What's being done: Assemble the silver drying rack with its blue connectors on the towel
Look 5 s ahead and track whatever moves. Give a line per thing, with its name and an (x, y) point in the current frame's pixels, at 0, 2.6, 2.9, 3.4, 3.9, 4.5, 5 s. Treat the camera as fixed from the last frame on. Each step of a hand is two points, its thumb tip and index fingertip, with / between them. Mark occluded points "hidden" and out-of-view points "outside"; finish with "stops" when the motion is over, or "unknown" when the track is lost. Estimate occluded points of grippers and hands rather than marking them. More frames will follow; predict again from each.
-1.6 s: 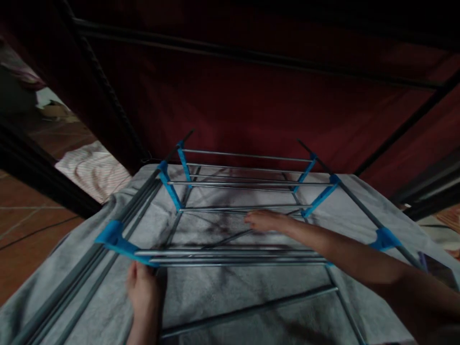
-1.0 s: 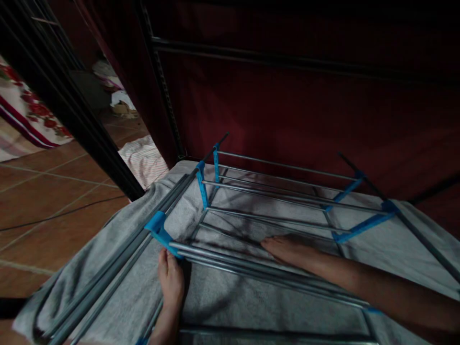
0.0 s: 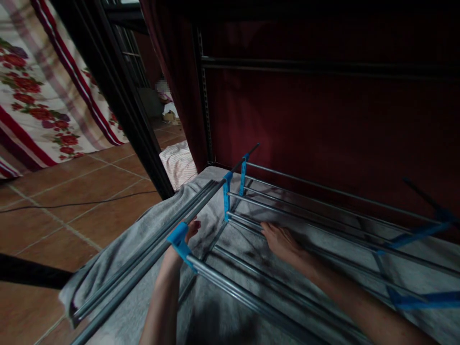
silver drying rack with blue connectors: (287, 251) (292, 257) (291, 259) (297, 259) (302, 263) stops
silver metal rod: (295, 243) (296, 245) (296, 247) (300, 244) (308, 247) stops
left hand: (199, 222)/(196, 220) (235, 199)/(231, 196) (234, 209)/(230, 207) (236, 201)/(232, 199) (233, 196)/(232, 187) (231, 187)/(232, 180) (232, 188)/(234, 183)
right hand: (265, 231)/(262, 232) (233, 215)/(230, 213) (232, 215)/(232, 215) (233, 222)/(233, 216) (251, 201)/(247, 198) (251, 196)/(249, 194) (251, 196)/(248, 195)

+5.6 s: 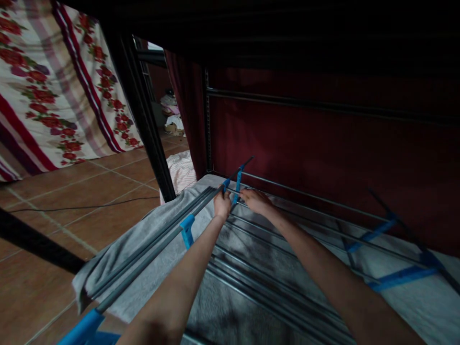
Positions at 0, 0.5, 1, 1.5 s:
silver drying rack with blue connectors: (277, 251) (286, 260) (278, 256) (278, 256)
right hand: (240, 194)/(239, 197) (252, 203)/(254, 199) stops

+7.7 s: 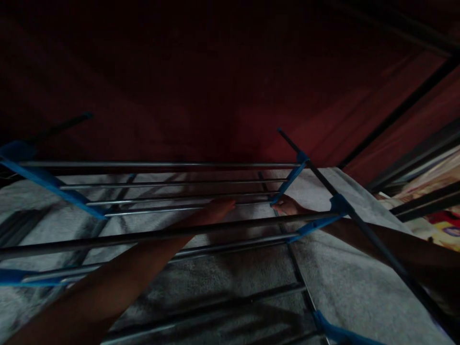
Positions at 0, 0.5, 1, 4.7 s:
silver drying rack with blue connectors: hidden (210, 240) (212, 242) (185, 316)

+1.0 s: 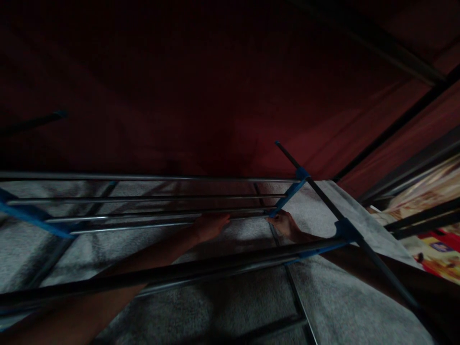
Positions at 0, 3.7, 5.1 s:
silver drying rack with blue connectors: (201, 264) outside outside
left hand: (227, 222)/(228, 222) (98, 298)/(122, 274) unknown
right hand: (266, 219)/(269, 220) (305, 202)/(306, 195) unknown

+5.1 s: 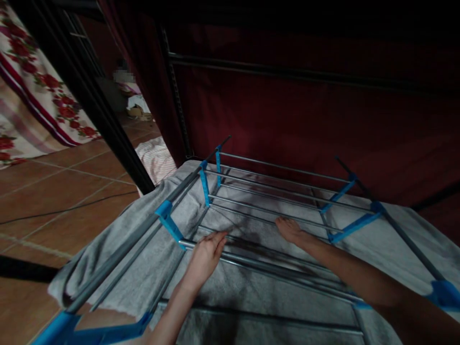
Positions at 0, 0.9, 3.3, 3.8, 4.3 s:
silver drying rack with blue connectors: (262, 240) (262, 240) (265, 229) (268, 234) (268, 236)
left hand: (225, 239)/(230, 235) (257, 227)/(258, 223) (306, 233)/(309, 229) (324, 236)/(327, 234) (323, 237)/(326, 237)

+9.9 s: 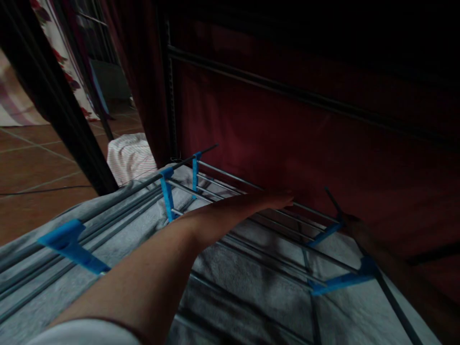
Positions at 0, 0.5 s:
left hand: (293, 207)/(291, 204) (220, 180)/(226, 169)

